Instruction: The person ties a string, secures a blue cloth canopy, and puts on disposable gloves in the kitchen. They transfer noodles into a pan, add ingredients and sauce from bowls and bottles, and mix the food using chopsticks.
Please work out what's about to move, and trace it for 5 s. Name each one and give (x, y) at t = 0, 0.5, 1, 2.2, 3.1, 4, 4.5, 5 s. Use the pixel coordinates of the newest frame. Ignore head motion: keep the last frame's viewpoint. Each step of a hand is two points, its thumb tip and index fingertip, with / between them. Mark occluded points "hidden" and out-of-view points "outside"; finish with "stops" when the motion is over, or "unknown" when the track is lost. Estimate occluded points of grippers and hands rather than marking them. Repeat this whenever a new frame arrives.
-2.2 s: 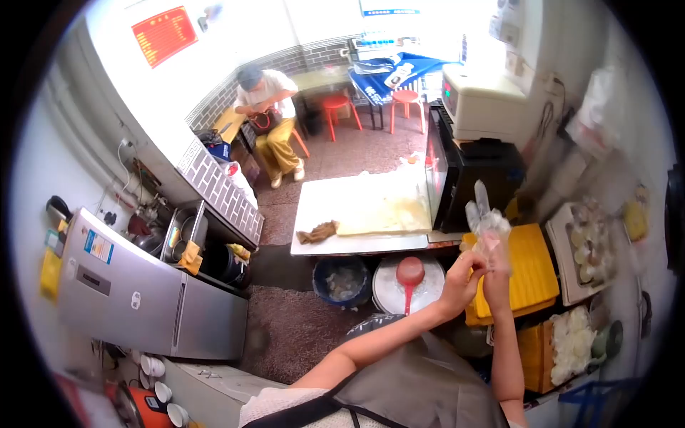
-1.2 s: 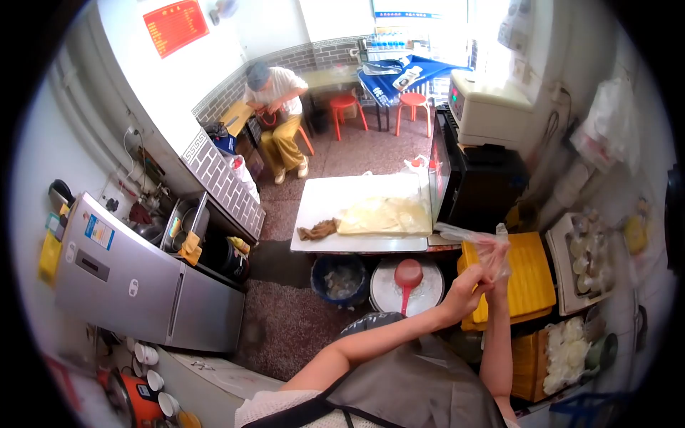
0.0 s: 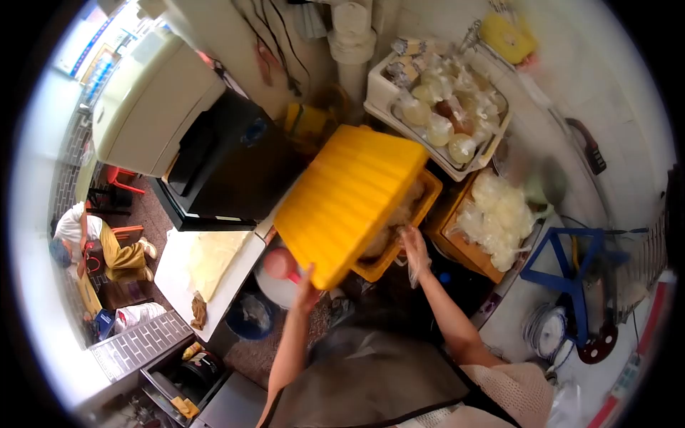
yellow box lid: (349, 203) (295, 176) (325, 183) stops
small clear noodle bag: hidden (400, 187) (389, 213) (459, 389) (475, 422) (442, 423) (444, 418) (451, 426)
blue and white bowl: hidden hidden hidden (569, 365) (452, 422) (445, 417) stops
portion of white noodles: hidden hidden (390, 214) (436, 366) (464, 398) (433, 396) (433, 394) (436, 404)
left hand: (312, 264)/(321, 258) (261, 243)/(271, 244) (279, 264)/(286, 263) (454, 389)/(456, 385) (471, 420)/(474, 418) (446, 427)/outside (469, 414)/(469, 414) (474, 411)/(470, 416)
right hand: (404, 233)/(408, 225) (387, 199)/(383, 189) (403, 214)/(401, 208) (561, 357)/(562, 354) (435, 414)/(445, 414) (436, 423)/(439, 423) (432, 424)/(431, 424) outside

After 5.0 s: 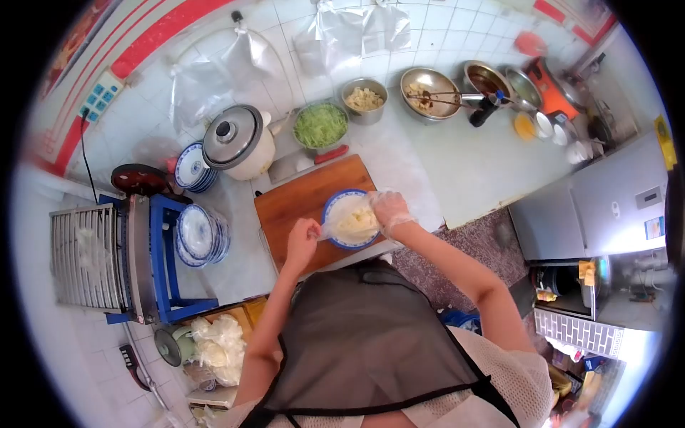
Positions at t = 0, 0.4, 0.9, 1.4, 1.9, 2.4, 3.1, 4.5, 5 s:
small clear noodle bag: (349, 221) (342, 197) hidden hidden hidden hidden hidden hidden hidden
blue and white bowl: (351, 219) (351, 219) (354, 218) (453, 179) (471, 104) (447, 115) (465, 165) stops
portion of white noodles: (356, 221) (355, 213) (358, 218) (429, 180) (439, 108) (431, 88) (431, 88) (480, 115) (442, 136)
steel pan with handle: (430, 92) (430, 92) (430, 92) (430, 92) (430, 92) (430, 92) (430, 92) (470, 116) (432, 144)
pair of dark chopsticks: (439, 96) (439, 96) (439, 96) (439, 96) (439, 96) (439, 96) (439, 96) (484, 159) (454, 184)
dark sauce bottle with blue cap: (486, 109) (486, 109) (486, 109) (486, 109) (486, 109) (486, 109) (499, 121) (492, 79) (449, 64)
left hand: (310, 232)/(317, 228) (316, 225)/(321, 210) (343, 228)/(348, 224) (425, 180)/(443, 177) (459, 95)/(456, 96) (441, 117)/(429, 118) (462, 118)/(462, 115) (495, 147)/(502, 156) (462, 174)/(472, 180)
right hand: (382, 218)/(376, 206) (374, 197)/(362, 176) (374, 228)/(372, 232) (449, 215)/(447, 199) (522, 210)/(521, 200) (513, 163)/(513, 157) (496, 119)/(500, 116) (504, 90)/(495, 73) (445, 64)/(453, 55)

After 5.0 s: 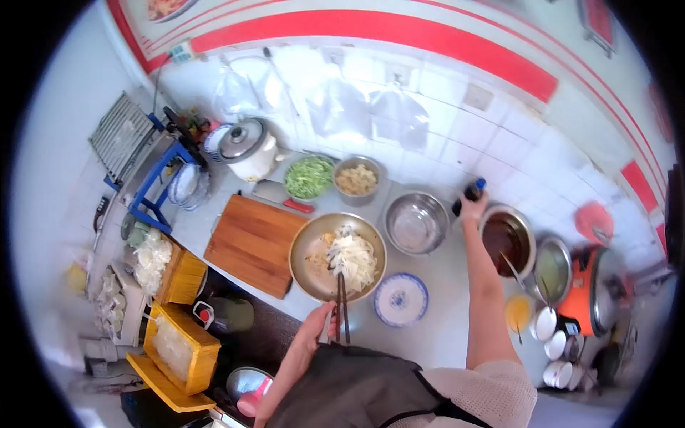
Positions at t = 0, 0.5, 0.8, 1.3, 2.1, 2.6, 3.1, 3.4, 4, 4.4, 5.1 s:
portion of white noodles: (351, 258) (331, 236) (321, 225) (317, 215) (285, 225) (306, 220) (316, 217) (304, 223) (287, 222) (287, 219) (384, 234)
steel pan with handle: (338, 258) (318, 236) (310, 228) (309, 219) (279, 234) (299, 227) (312, 222) (300, 230) (284, 231) (284, 225) (383, 232)
pair of dark chopsticks: (342, 307) (327, 277) (320, 266) (315, 253) (282, 260) (299, 253) (307, 250) (296, 257) (279, 252) (278, 246) (369, 274)
left hand: (333, 303)/(334, 316) (318, 274)/(319, 286) (312, 265)/(314, 275) (310, 253)/(312, 262) (281, 265)/(284, 274) (297, 261)/(299, 269) (307, 256)/(308, 266) (297, 265)/(300, 274) (284, 263)/(287, 272) (284, 256)/(287, 264) (368, 268)/(367, 278)
right hand: (461, 192)/(480, 188) (362, 181)/(358, 173) (356, 181)/(353, 176) (316, 207)/(311, 203) (270, 142)/(273, 132) (340, 176)/(343, 170) (320, 190)/(322, 184) (310, 169)/(310, 162) (305, 175)/(304, 169) (311, 167)/(315, 162) (428, 247)/(426, 234)

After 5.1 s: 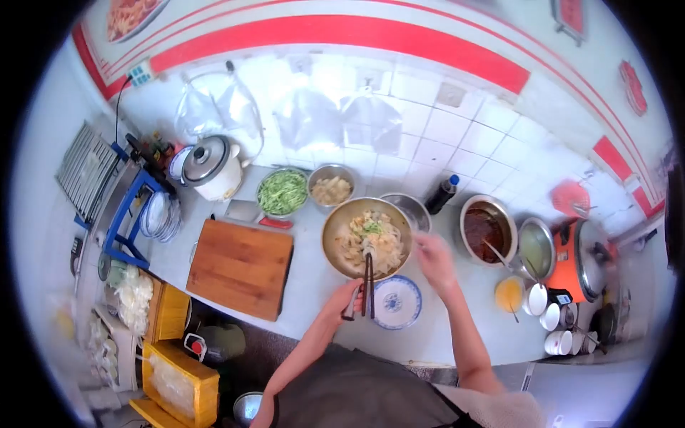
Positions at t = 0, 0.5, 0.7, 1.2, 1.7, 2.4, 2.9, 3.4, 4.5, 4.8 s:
portion of white noodles: (370, 241) (400, 221) stops
steel pan with handle: (367, 239) (401, 215) stops
pair of dark chopsticks: (368, 286) (407, 258) stops
left hand: (361, 278)/(362, 288) (387, 260)/(383, 269) (287, 302)/(293, 299) (183, 408)/(185, 410) (177, 422)/(181, 422) (175, 419)/(179, 419) (178, 419)/(181, 418) (184, 421)/(186, 424) (360, 292)/(365, 289) (402, 258)/(404, 263)
right hand: (419, 248)/(416, 236) (406, 328)/(403, 325) (365, 330)/(360, 328) (202, 376)/(199, 374) (173, 407)/(174, 407) (192, 396)/(187, 396) (191, 396)/(189, 395) (159, 403)/(161, 402) (429, 299)/(429, 300) (500, 281)/(498, 280)

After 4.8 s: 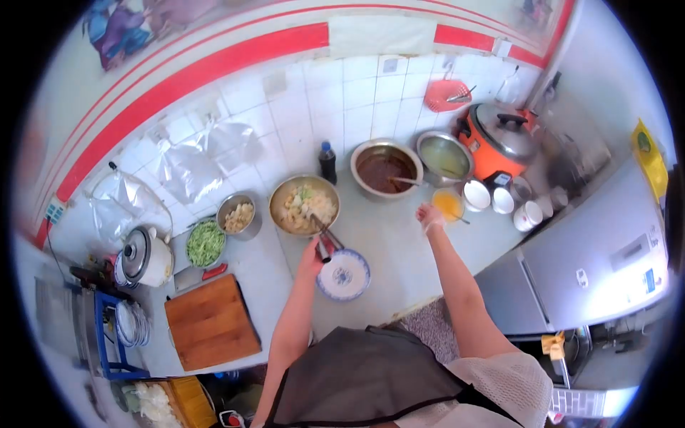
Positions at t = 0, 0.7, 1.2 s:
portion of white noodles: (306, 207) (353, 228) (384, 230)
steel pan with handle: (305, 205) (344, 228) (375, 229)
pair of dark chopsticks: (326, 232) (379, 255) (411, 256)
left hand: (317, 235)/(322, 238) (372, 255)/(377, 262) (404, 254)/(409, 261)
right hand: (422, 201)/(421, 201) (429, 190)/(422, 186) (443, 196)/(433, 193)

